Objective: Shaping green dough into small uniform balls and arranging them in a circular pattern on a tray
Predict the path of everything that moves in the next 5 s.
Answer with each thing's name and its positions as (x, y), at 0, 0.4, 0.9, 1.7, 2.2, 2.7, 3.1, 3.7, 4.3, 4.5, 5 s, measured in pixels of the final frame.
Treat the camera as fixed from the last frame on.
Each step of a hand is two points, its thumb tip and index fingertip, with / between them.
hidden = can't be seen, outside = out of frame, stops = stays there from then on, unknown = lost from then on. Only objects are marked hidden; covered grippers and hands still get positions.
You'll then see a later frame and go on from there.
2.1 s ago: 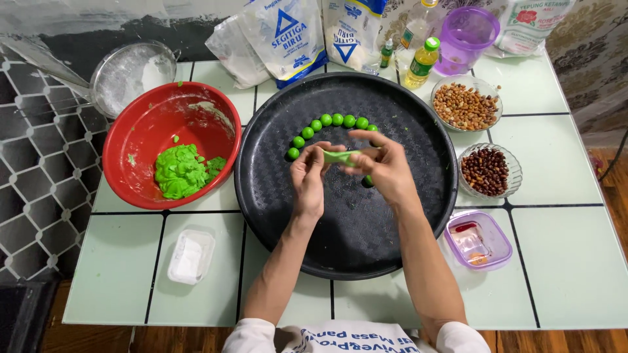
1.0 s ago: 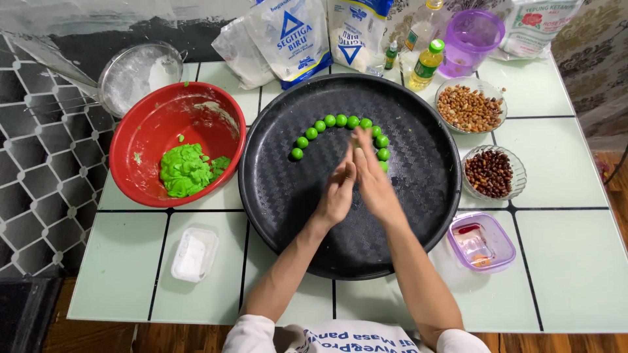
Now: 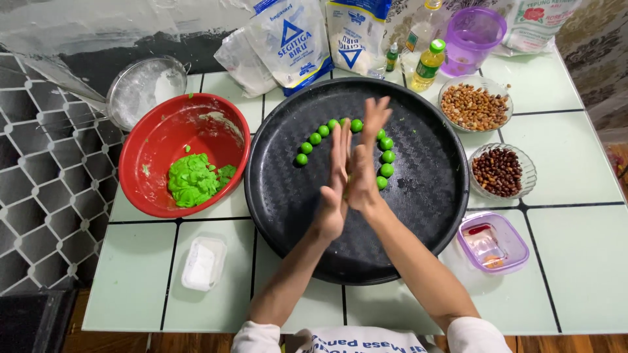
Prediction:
small piece of green dough: (360, 184) (360, 177) hidden hidden (346, 155) (351, 163) (343, 171) (340, 153) (353, 164) (354, 155) (357, 163)
left hand: (324, 189)/(335, 122) (347, 162)/(360, 131) (372, 175)/(374, 134) (372, 161)/(377, 145) (342, 153)/(345, 129) (330, 160)/(348, 143) (333, 160)/(353, 151) (336, 145)/(342, 139) (339, 153)/(356, 148) (329, 156)/(351, 140) (344, 166)/(344, 131)
right hand: (356, 149)/(375, 105) (363, 138)/(372, 94) (400, 139)/(407, 98) (390, 116)/(392, 89) (360, 157)/(361, 128) (361, 159)/(364, 132) (356, 173)/(364, 141) (356, 159)/(350, 133) (358, 167)/(359, 140) (354, 158)/(358, 131) (355, 171)/(362, 134)

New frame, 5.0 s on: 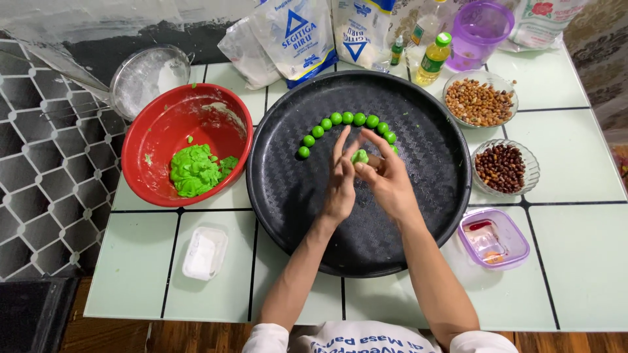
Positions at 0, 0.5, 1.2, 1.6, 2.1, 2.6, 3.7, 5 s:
small piece of green dough: (360, 157) (362, 150) (364, 158) (368, 148) (361, 160) (341, 150) (326, 152) (356, 160)
left hand: (347, 159)/(347, 125) (355, 151)/(371, 138) (358, 158)/(360, 135) (358, 157)/(364, 139) (355, 157)/(373, 149) (340, 153)/(351, 137) (324, 158)/(325, 141) (336, 156)/(358, 145)
right hand: (357, 165)/(365, 128) (361, 167)/(363, 124) (360, 169)/(365, 131) (370, 149)/(374, 124) (357, 162)/(359, 131) (352, 165)/(346, 136) (345, 173)/(337, 145) (356, 159)/(353, 131)

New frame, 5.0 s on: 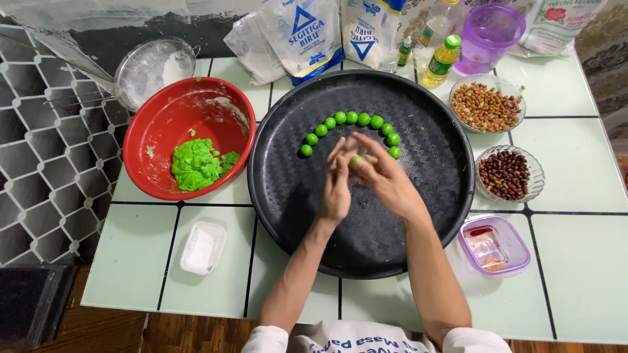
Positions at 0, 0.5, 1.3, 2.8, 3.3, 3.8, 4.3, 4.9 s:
small piece of green dough: (357, 161) (365, 149) (355, 161) (353, 157) (339, 154) (366, 162) (358, 136) (357, 147)
left hand: (338, 156)/(360, 145) (349, 160)/(360, 148) (346, 152)/(351, 132) (333, 147)/(351, 142) (329, 147)/(347, 146) (365, 161)/(371, 142) (358, 143)/(358, 120) (367, 150)/(363, 133)
right hand: (358, 160)/(356, 131) (356, 152)/(370, 116) (347, 164)/(353, 128) (366, 161)/(370, 129) (369, 156)/(367, 133) (361, 166)/(367, 130) (366, 144)/(367, 114) (354, 156)/(356, 125)

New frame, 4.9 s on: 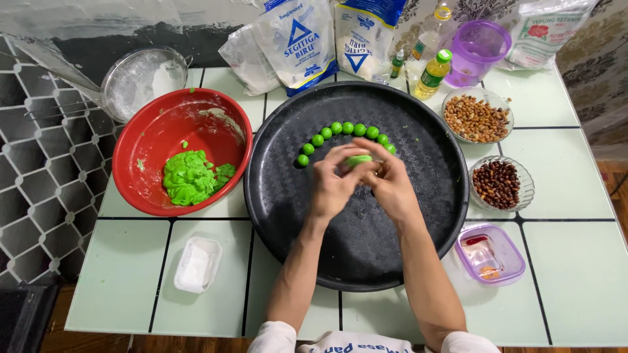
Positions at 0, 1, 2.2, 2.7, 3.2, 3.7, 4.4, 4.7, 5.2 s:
small piece of green dough: (359, 160) (346, 149) (350, 150) (361, 164) (343, 150) (366, 160) (362, 152) (331, 151) (364, 168)
left hand: (369, 163)/(365, 146) (335, 147)/(353, 137) (349, 150)/(353, 140) (351, 153)/(360, 149) (346, 153)/(348, 139) (362, 158)/(369, 148) (355, 164)/(364, 141) (332, 149)/(342, 141) (366, 165)/(372, 154)
right hand: (356, 168)/(357, 137) (365, 155)/(358, 133) (355, 160)/(357, 132) (353, 168)/(357, 138) (372, 154)/(361, 129) (363, 165)/(365, 136) (373, 149)/(373, 126) (366, 160)/(362, 132) (358, 175)/(365, 137)

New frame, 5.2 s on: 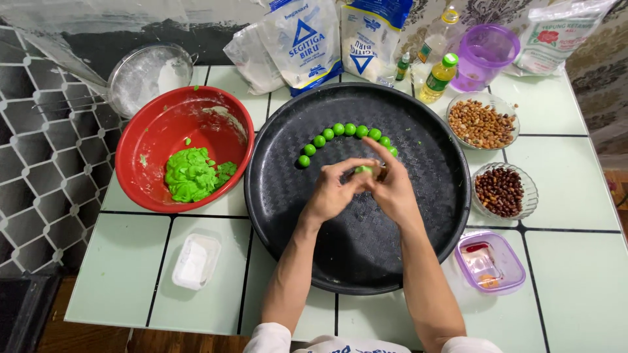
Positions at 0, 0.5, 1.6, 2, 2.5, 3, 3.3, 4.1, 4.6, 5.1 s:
small piece of green dough: (364, 171) (343, 153) (336, 155) (362, 186) (338, 155) (360, 169) (363, 150) (355, 159) (343, 152) (363, 179)
left hand: (366, 168)/(372, 157) (349, 156)/(354, 140) (337, 151)/(349, 144) (367, 166)/(375, 157) (347, 159)/(346, 141) (352, 156)/(359, 156) (359, 166)/(360, 142) (336, 144)/(353, 145) (345, 153)/(349, 143) (370, 168)/(371, 140)
right hand: (358, 177)/(366, 139) (366, 166)/(365, 133) (363, 165)/(360, 140) (360, 175)/(367, 142) (366, 165)/(367, 135) (361, 172)/(365, 142) (361, 159)/(371, 128) (365, 163)/(369, 135) (377, 165)/(373, 134) (356, 178)/(368, 137)

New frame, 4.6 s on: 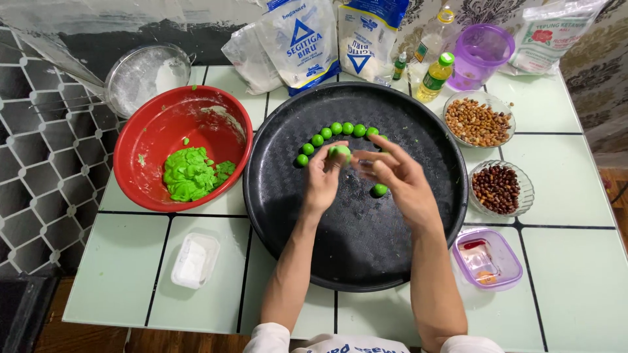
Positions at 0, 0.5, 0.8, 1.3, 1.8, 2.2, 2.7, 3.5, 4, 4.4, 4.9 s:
small piece of green dough: (341, 152) (361, 179) (359, 155) (351, 159) (355, 166) (364, 149) (362, 166) (344, 156) (356, 172) (335, 152) (360, 169)
left hand: (343, 152)/(347, 143) (367, 167)/(368, 140) (341, 152)/(353, 142) (344, 156)/(357, 141) (349, 158)/(370, 151) (347, 153)/(361, 138) (352, 161)/(369, 148) (350, 156)/(352, 141) (343, 153)/(357, 158) (341, 151)/(344, 138) (352, 156)/(365, 153)
right hand: (374, 164)/(370, 133) (354, 178)/(365, 137) (371, 162)/(378, 129) (365, 164)/(368, 134) (359, 171)/(361, 142) (363, 163)/(376, 126) (361, 166)/(365, 134) (382, 156)/(380, 134) (362, 171)/(366, 139) (356, 173)/(359, 133) (359, 170)/(360, 143)

